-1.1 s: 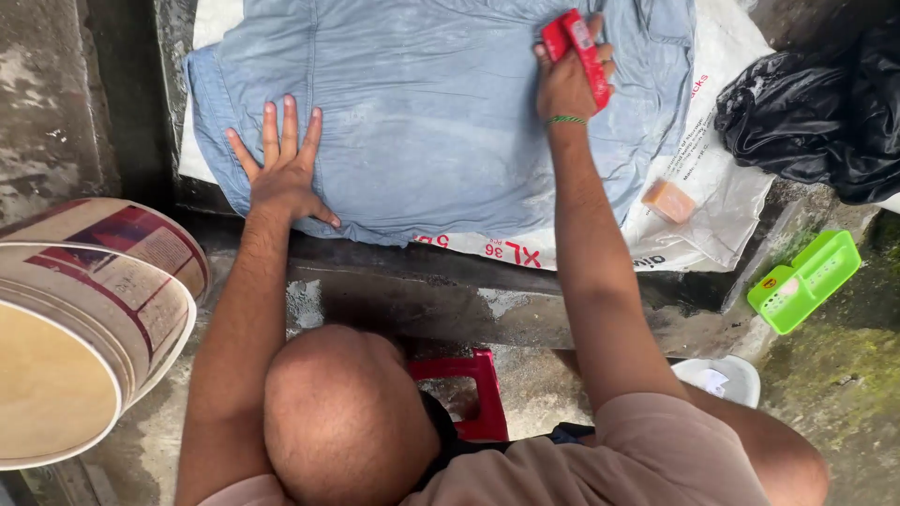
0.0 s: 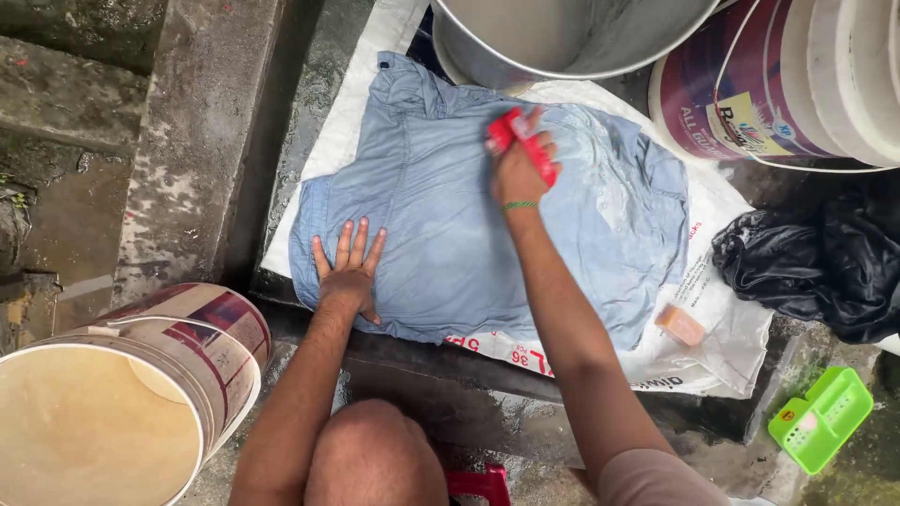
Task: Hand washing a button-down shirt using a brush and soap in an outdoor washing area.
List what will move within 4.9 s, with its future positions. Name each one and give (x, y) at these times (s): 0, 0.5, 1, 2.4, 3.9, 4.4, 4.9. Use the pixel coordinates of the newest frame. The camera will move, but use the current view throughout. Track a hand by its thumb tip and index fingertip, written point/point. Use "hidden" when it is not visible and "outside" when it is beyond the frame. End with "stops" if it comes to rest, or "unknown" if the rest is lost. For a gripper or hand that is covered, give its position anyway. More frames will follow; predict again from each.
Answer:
red scrub brush: (523, 145) (548, 137) (660, 209) (621, 303) (635, 336) (664, 285) (670, 263)
left hand: (378, 331)/(381, 233) (376, 337)/(378, 241) (385, 328)/(387, 233) (385, 331)/(387, 237) (577, 300)/(633, 242) (576, 307)/(632, 249) (579, 307)/(629, 248)
right hand: (491, 144)/(547, 114) (503, 143)/(554, 124) (607, 207)/(648, 195) (603, 307)/(614, 281) (627, 318)/(639, 295) (638, 294)/(654, 273) (648, 278)/(661, 260)

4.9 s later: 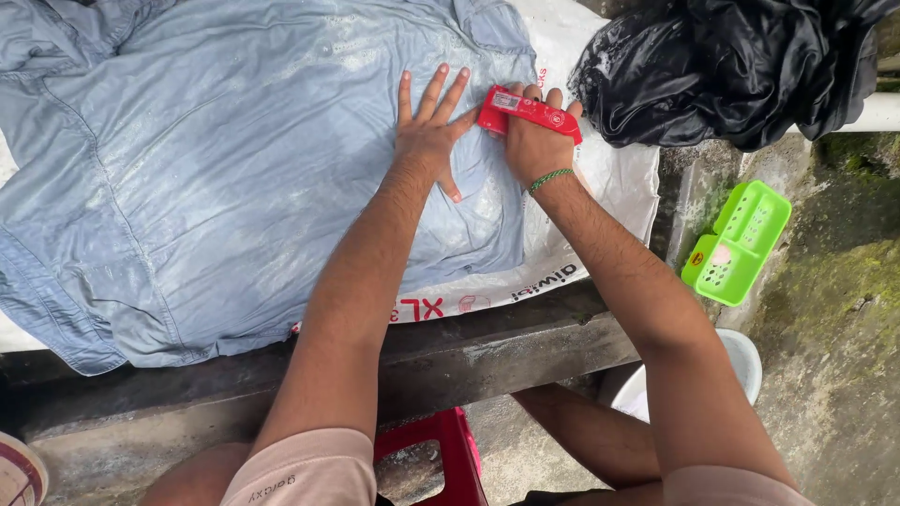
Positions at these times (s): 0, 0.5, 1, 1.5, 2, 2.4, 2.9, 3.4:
red scrub brush: (529, 114) (513, 136) (541, 144) (515, 139) (513, 150) (504, 190) (509, 201) (582, 65)
left hand: (449, 210)/(481, 113) (445, 205)/(470, 109) (467, 172)/(489, 127) (465, 203)/(480, 111) (462, 204)/(477, 114) (458, 203)/(477, 106) (459, 195)/(487, 101) (463, 211)/(477, 105)
right hand: (511, 143)/(518, 114) (499, 152)/(502, 121) (500, 169)/(523, 125) (494, 161)/(493, 115) (502, 161)/(502, 126) (497, 177)/(495, 149) (492, 188)/(490, 164) (526, 83)/(570, 41)

